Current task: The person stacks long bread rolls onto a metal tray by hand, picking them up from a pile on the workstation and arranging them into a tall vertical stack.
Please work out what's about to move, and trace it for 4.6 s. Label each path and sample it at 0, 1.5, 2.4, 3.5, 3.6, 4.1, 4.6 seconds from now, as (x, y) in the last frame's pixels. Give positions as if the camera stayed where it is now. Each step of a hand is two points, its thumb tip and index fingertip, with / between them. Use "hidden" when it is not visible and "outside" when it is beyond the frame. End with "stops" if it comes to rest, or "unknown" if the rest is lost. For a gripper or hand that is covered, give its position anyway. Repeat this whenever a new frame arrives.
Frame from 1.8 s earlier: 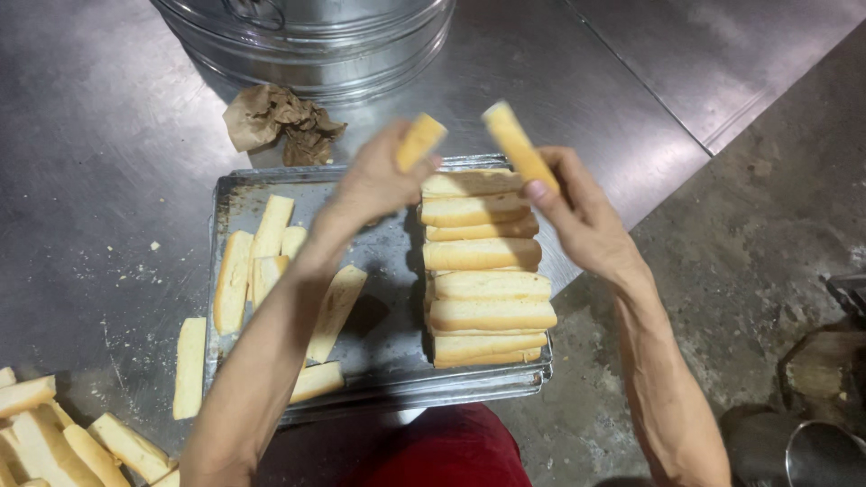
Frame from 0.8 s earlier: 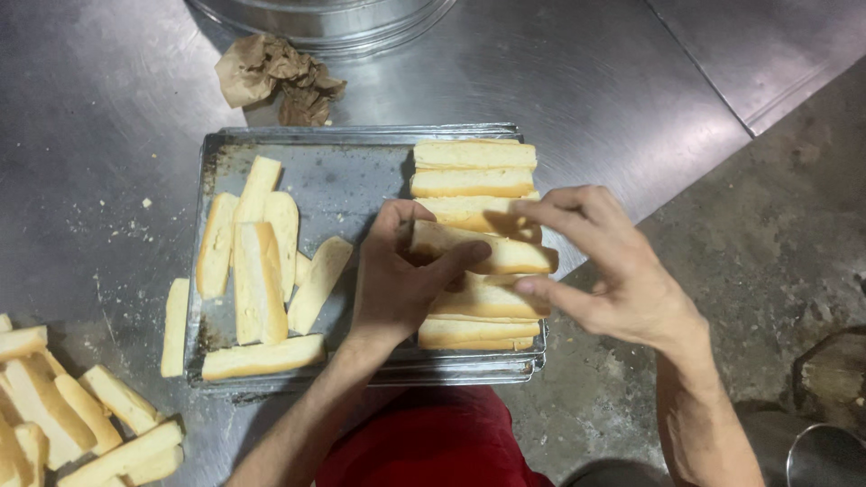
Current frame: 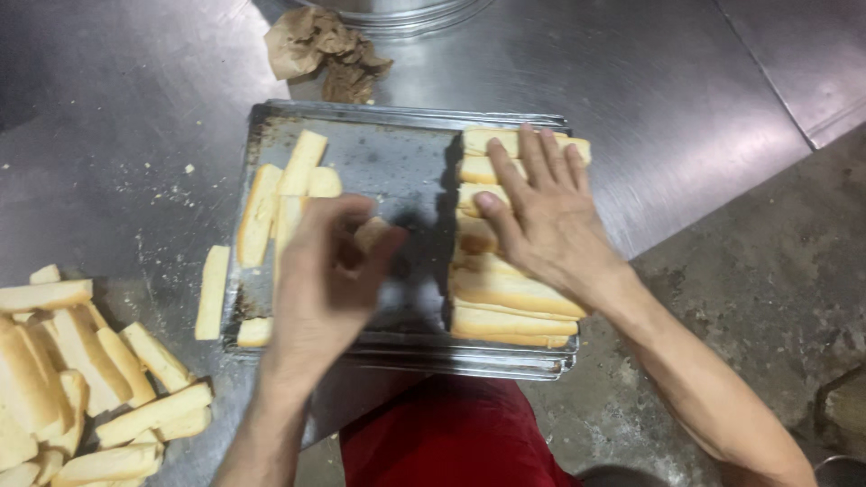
long bread roll: (258, 215) (731, 229) (515, 249) stops
long bread roll: (377, 246) (377, 246) (377, 246) (312, 216) (308, 214) (348, 231) (511, 192)
long bread roll: (288, 243) (288, 243) (288, 243) (253, 217) (245, 224) (166, 181) (261, 175)
long bread roll: (323, 185) (323, 185) (323, 185) (235, 194) (248, 197) (180, 185) (287, 187)
left hand: (400, 243)/(377, 215) (406, 271)/(415, 232) (409, 253)/(393, 205) (265, 248)/(205, 194) (256, 250)/(226, 213) (167, 214)/(205, 171) (267, 209)/(299, 168)
right hand: (485, 197)/(497, 139) (726, 233)/(709, 173) (540, 286)/(528, 227) (297, 247)/(305, 187) (307, 242)/(312, 195) (371, 273)/(365, 242) (532, 211)/(518, 178)

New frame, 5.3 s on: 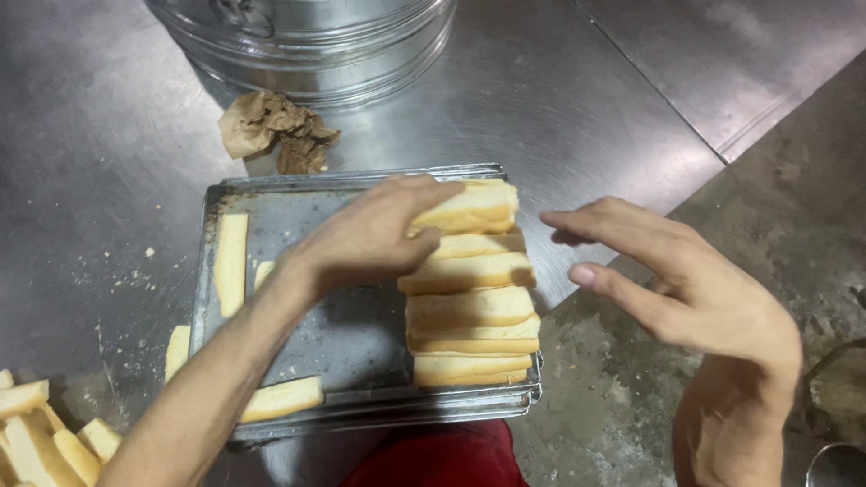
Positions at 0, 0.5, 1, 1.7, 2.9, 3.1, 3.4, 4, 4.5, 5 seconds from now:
long bread roll: (338, 209) (422, 162) (395, 195) (397, 169) (455, 216) stops
long bread roll: (463, 207) (457, 232) (454, 212) (438, 241) (461, 246) stops
long bread roll: (231, 264) (231, 264) (231, 264) (231, 264) (231, 264) (248, 241) (250, 188) (497, 95) (470, 192) (449, 188)
left hand: (430, 234)/(454, 184) (423, 202)/(431, 160) (405, 226)/(401, 191) (406, 194)/(405, 166) (222, 220)/(220, 216) (246, 261)/(227, 255) (251, 218)/(236, 183) (452, 113)/(436, 77) (428, 178)/(430, 178) (425, 172)/(427, 166)
right hand: (580, 278)/(547, 226) (527, 249)/(505, 210) (495, 200)/(479, 185) (494, 258)/(475, 240) (439, 284)/(435, 213) (442, 275)/(439, 209) (510, 210)/(503, 148) (531, 135)/(525, 114) (519, 179)/(515, 185) (467, 176)/(477, 134)

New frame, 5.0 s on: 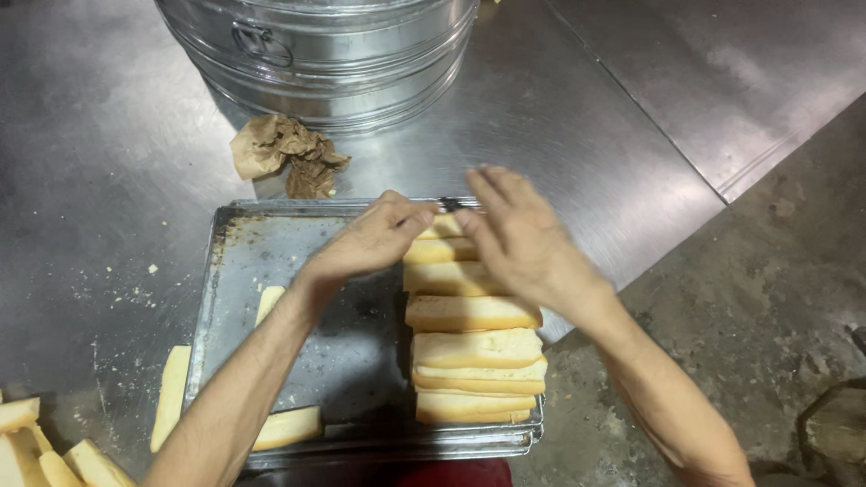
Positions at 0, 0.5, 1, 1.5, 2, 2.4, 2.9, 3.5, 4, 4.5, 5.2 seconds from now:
long bread roll: (269, 304) (269, 304) (269, 304) (269, 304) (245, 308) (280, 421) (449, 323) (513, 220) (632, 196) (457, 279) (467, 275)
long bread roll: (284, 429) (284, 429) (284, 429) (284, 429) (284, 429) (254, 421) (362, 295) (456, 230) (481, 220) stops
long bread roll: (171, 396) (171, 396) (171, 396) (171, 396) (155, 375) (91, 362) (54, 356) (254, 285) (523, 263) (472, 260) (472, 260)
left hand: (421, 211)/(424, 201) (402, 229)/(394, 207) (394, 226)/(386, 203) (122, 387)/(104, 372) (171, 404)/(152, 386) (107, 392)/(104, 376) (59, 370)/(109, 350) (259, 311)/(268, 271) (484, 267)/(486, 233) (388, 226)/(384, 203) (437, 207)/(431, 180)
right hand: (462, 220)/(474, 175) (423, 264)/(431, 211) (414, 263)/(424, 211) (297, 279)/(336, 219) (232, 328)/(240, 304) (267, 447)/(233, 408) (401, 361)/(388, 315) (500, 244)/(483, 210) (635, 213)/(626, 163) (484, 309)/(447, 259) (526, 229)/(533, 167)

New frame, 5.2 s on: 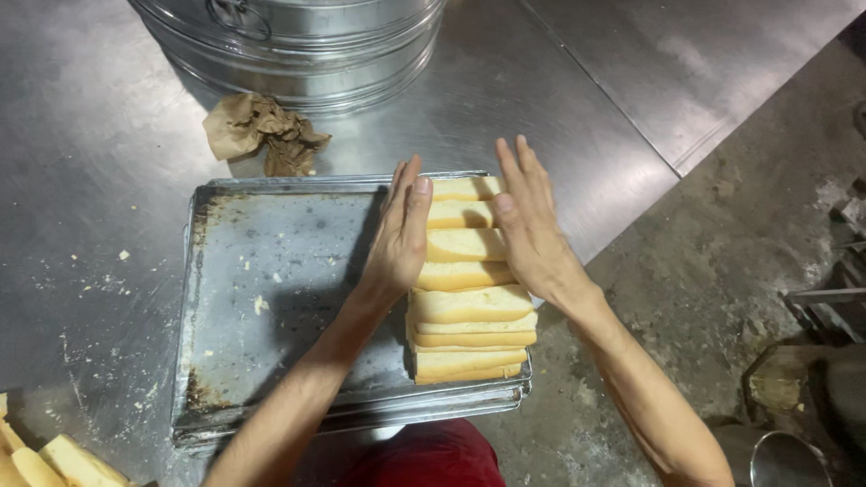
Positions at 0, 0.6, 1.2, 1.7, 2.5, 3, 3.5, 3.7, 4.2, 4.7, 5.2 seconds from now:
long bread roll: hidden hidden hidden hidden hidden hidden hidden hidden hidden (196, 321) (175, 306)
long bread roll: hidden hidden hidden hidden hidden hidden hidden hidden hidden (251, 319) (215, 284)
long bread roll: hidden hidden hidden hidden outside outside outside outside (180, 323) (310, 316) (219, 305)
long bread roll: hidden hidden hidden hidden hidden hidden hidden hidden (84, 289) (280, 235) (280, 235)
left hand: (423, 182)/(416, 160) (280, 202)/(292, 178) outside outside outside outside unknown
right hand: (506, 201)/(511, 148) (421, 218)/(434, 178) (377, 210)/(397, 162) (397, 229)/(410, 187) outside outside/(31, 436) outside outside (138, 386)/(189, 309) (290, 295)/(304, 279) (179, 336)/(183, 341)

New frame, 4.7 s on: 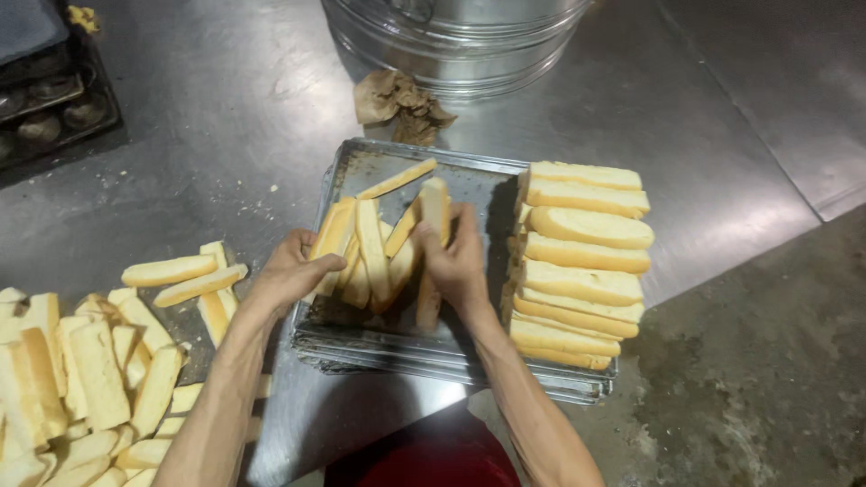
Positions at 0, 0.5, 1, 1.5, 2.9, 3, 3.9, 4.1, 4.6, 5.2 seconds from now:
long bread roll: (329, 241) (332, 214) (362, 240) (501, 239) hidden hidden hidden hidden hidden hidden
long bread roll: (372, 249) (352, 210) (565, 213) (567, 266) (595, 255) stops
long bread roll: (433, 250) (368, 219) (641, 237) (622, 260) (596, 218) (593, 221) stops
long bread roll: hidden hidden (398, 232) (398, 232) hidden hidden (361, 219) (325, 221) (351, 157) (472, 138)
long bread roll: hidden hidden (399, 288) (399, 288) (399, 288) (399, 288) (399, 288) (386, 303) (554, 184) (575, 202)
left hand: (336, 259)/(321, 243) (334, 257)/(343, 222) (359, 252)/(372, 223) (492, 278)/(491, 233) (476, 222)/(476, 199) (444, 223)/(444, 201) (365, 233)/(353, 228) (337, 223)/(338, 207) (348, 144)/(374, 137) (478, 139)/(472, 118)
right hand: (424, 224)/(437, 213) (340, 235)/(338, 243) (586, 260)/(579, 216) (629, 289)/(609, 247) (617, 234)/(596, 192) (607, 238)/(586, 197) (439, 288)/(409, 267) (404, 290)/(391, 274) (585, 215)/(572, 171) (615, 198)/(591, 185)

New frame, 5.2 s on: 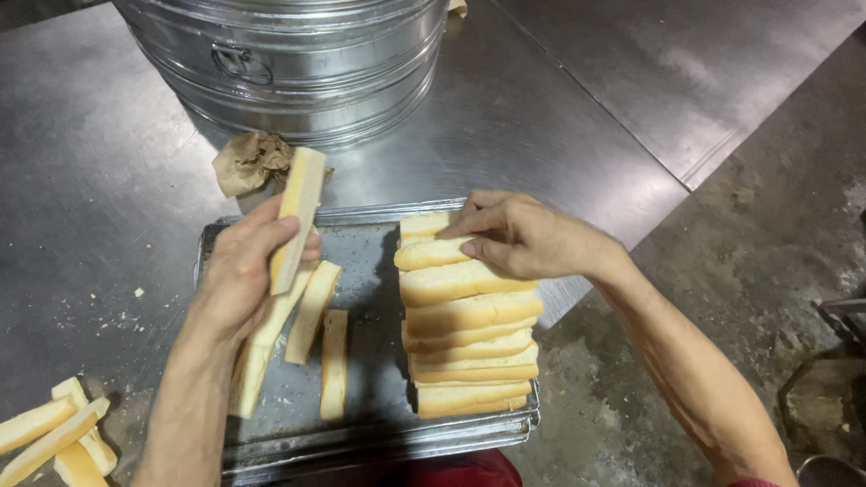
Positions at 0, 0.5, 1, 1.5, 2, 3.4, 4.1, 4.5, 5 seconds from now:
long bread roll: (296, 219) (482, 221) (420, 214) hidden hidden hidden hidden hidden hidden
long bread roll: (437, 252) (412, 238) (412, 238) (412, 238) (412, 238) hidden hidden hidden hidden
long bread roll: (272, 259) (272, 259) (272, 259) (276, 245) (288, 216) (459, 221) stops
long bread roll: (333, 364) (333, 364) (333, 364) (333, 364) (331, 352) (455, 244) (485, 245) stops
long bread roll: (240, 336) (240, 336) (240, 336) (240, 336) (240, 336) hidden (237, 323) (380, 261) (499, 279)
left hand: (298, 223)/(299, 192) (470, 225)/(482, 206) (362, 158)/(379, 146) (197, 241)/(207, 229) (247, 238)/(234, 213) (342, 220)/(341, 196) (185, 359)/(179, 349) (317, 309)/(334, 261) (483, 306)/(474, 251)
right hand: (460, 251)/(440, 237) (463, 329)/(457, 283) (432, 229)/(437, 172) (389, 234)/(399, 187) (277, 361)/(314, 296) (475, 275)/(458, 234) (315, 429)/(296, 396) (571, 336)/(571, 307) (547, 282)/(552, 221)

